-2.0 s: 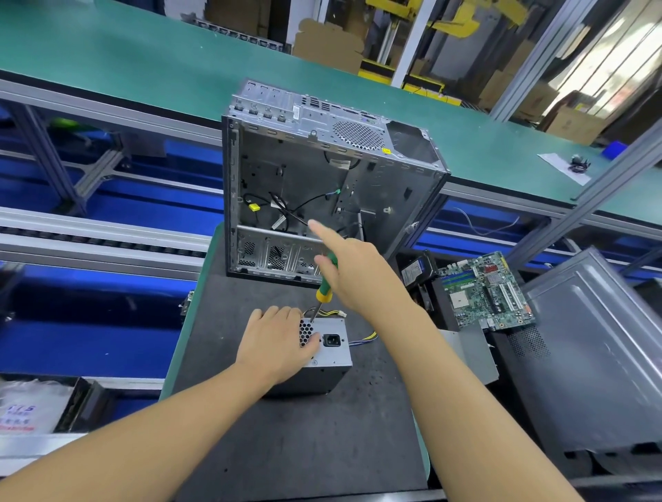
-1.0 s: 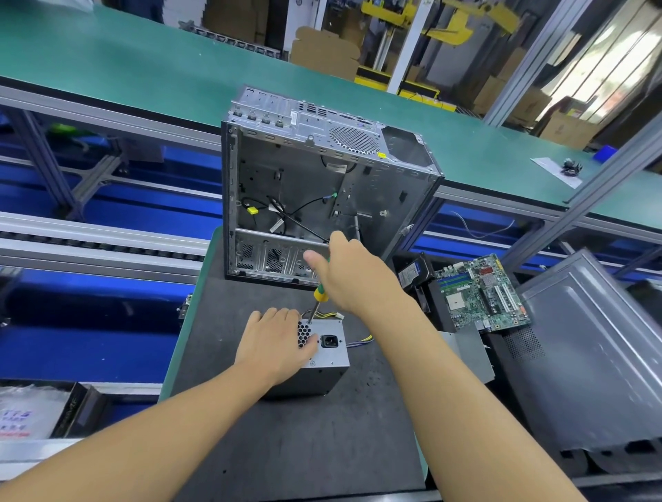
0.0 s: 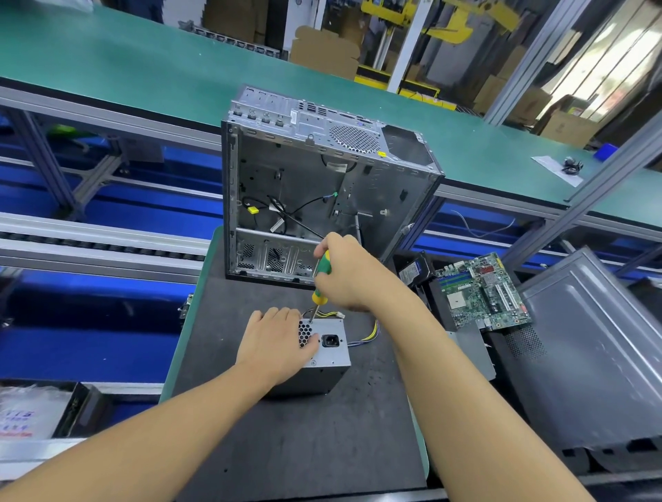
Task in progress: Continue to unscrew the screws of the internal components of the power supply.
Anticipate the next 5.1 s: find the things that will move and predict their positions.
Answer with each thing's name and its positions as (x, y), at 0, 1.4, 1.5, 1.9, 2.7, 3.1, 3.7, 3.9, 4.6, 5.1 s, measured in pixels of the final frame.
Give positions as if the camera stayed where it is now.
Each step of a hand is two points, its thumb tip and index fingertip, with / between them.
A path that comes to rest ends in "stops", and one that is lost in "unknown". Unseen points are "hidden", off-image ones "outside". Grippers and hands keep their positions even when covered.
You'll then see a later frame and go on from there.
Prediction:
left hand: (313, 331)/(296, 320) (314, 331)/(296, 319) (313, 331)/(295, 320) (314, 331)/(296, 319) (314, 331)/(297, 319) (313, 331)/(296, 320) (313, 330)/(297, 319) (314, 331)/(298, 319) (314, 330)/(297, 318) (315, 328)/(310, 312)
right hand: (320, 273)/(317, 257) (321, 262)/(320, 246) (320, 266)/(316, 252) (319, 250)/(330, 249) (320, 266)/(319, 252) (319, 254)/(328, 249) (324, 252)/(330, 253) (321, 265)/(325, 252) (309, 252)/(327, 249) (306, 253)/(323, 251)

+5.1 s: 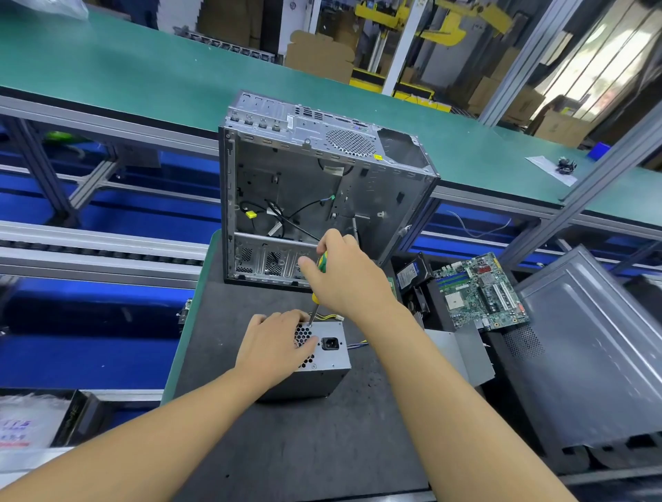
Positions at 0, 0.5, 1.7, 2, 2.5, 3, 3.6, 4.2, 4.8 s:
green and yellow screwdriver: (318, 293) (337, 284) (548, 364) (533, 342) (427, 287) (328, 302) (321, 289) (308, 289) (312, 294)
grey power supply unit with cables: (304, 358) (299, 355) (299, 355) (299, 355) (299, 355) (301, 359) (291, 332) stops
left hand: (314, 331)/(309, 316) (317, 313)/(315, 316) (477, 413)/(469, 418) (473, 384)/(475, 382) (388, 331)/(402, 328) (297, 388)/(314, 327) (297, 343)/(304, 301) (298, 330)/(300, 329) (296, 326)/(296, 330)
right hand: (304, 257)/(321, 254) (342, 252)/(345, 245) (545, 336)/(558, 340) (529, 310)/(539, 312) (436, 243)/(439, 244) (322, 252)/(328, 256) (319, 253)/(323, 251) (289, 265)/(306, 256) (304, 277)/(305, 266)

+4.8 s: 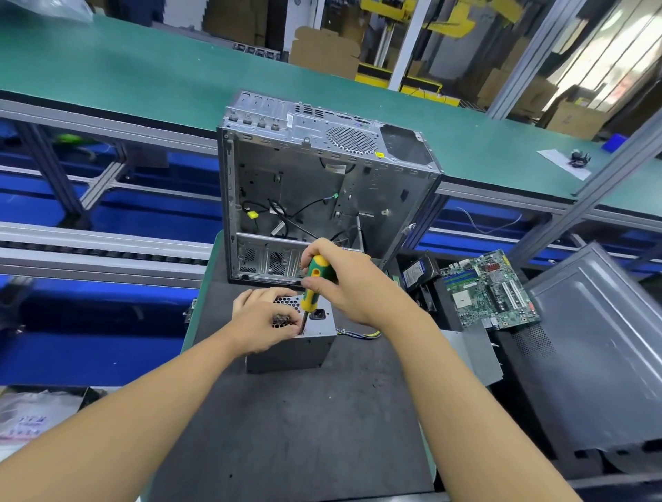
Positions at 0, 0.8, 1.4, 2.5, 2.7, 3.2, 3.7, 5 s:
left hand: (298, 326)/(298, 331) (300, 340)/(295, 296) (281, 343)/(299, 298) (284, 347)/(298, 296) (290, 343)/(298, 297) (290, 341)/(291, 303) (292, 341)/(292, 307) (293, 342)/(297, 298)
right hand: (303, 278)/(304, 267) (304, 278)/(287, 239) (302, 262)/(291, 261) (305, 267)/(303, 268) (293, 253)/(290, 251) (315, 268)/(291, 242) (304, 264)/(296, 242) (304, 266)/(300, 266)

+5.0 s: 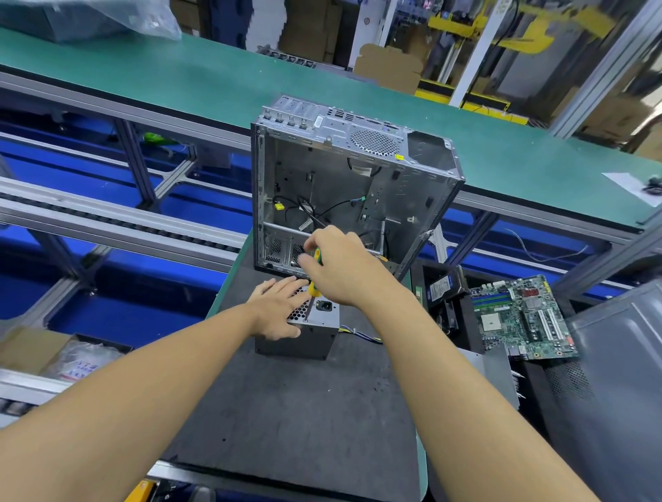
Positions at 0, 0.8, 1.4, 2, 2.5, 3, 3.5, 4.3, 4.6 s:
left hand: (299, 329)/(310, 290) (299, 327)/(313, 290) (298, 328)/(313, 287) (300, 328)/(311, 289) (299, 329)/(311, 290) (306, 321)/(304, 320) (303, 325)/(303, 322) (308, 324)/(307, 322) (314, 318)/(309, 317)
right hand: (307, 252)/(306, 253) (314, 240)/(324, 241) (313, 242)/(325, 240) (301, 245)/(306, 254) (298, 243)/(313, 252) (302, 252)/(311, 248) (305, 250)/(312, 248) (310, 258)/(305, 248) (323, 247)/(316, 240)

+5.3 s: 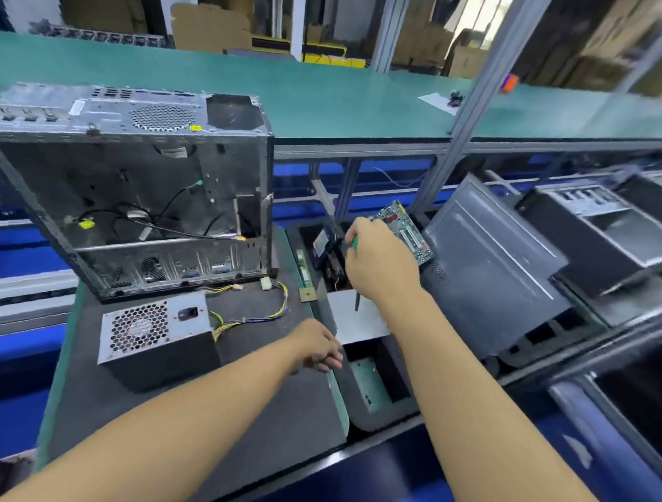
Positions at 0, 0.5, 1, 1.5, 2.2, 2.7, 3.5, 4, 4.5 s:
green and yellow screwdriver: (356, 269) (366, 265) (176, 253) (83, 274) (89, 270) (82, 274) (65, 277) (63, 276) (75, 279)
grey power supply unit with cables: (160, 342) (160, 342) (146, 343) (125, 342) (118, 341) (119, 342) (128, 339) (122, 339) (123, 339)
left hand: (332, 347)/(337, 353) (334, 286)/(338, 285) (171, 352)/(140, 281) (116, 337)/(111, 316) (111, 314)/(116, 310) (107, 319)/(115, 314) (125, 329)/(123, 322) (132, 320)/(120, 332) (130, 321)/(122, 329)
right hand: (356, 246)/(351, 237) (364, 238)/(365, 225) (163, 213)/(171, 206) (75, 245)/(82, 242) (80, 238)/(84, 235) (74, 243)/(79, 240) (19, 249)/(57, 245) (20, 233)/(66, 230) (53, 259)/(70, 239)

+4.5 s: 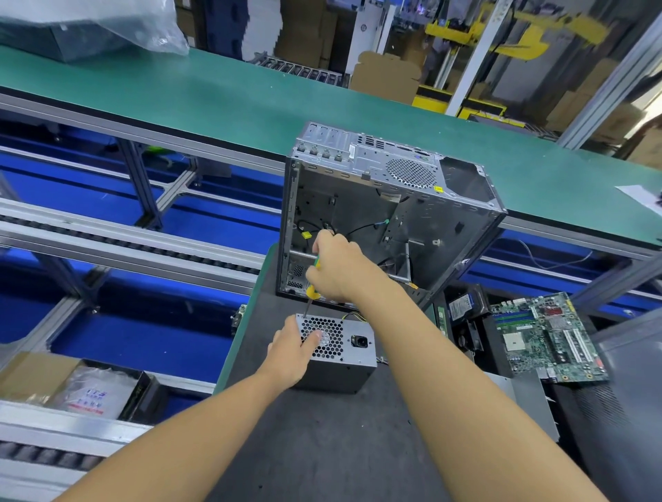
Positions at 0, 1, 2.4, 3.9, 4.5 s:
left hand: (318, 329)/(306, 331) (317, 329)/(305, 330) (317, 328)/(308, 330) (317, 329)/(308, 331) (318, 328)/(303, 304)
right hand: (308, 267)/(318, 253) (313, 265)/(308, 253) (310, 245)/(323, 242) (310, 265)/(309, 247) (300, 247)/(311, 246)

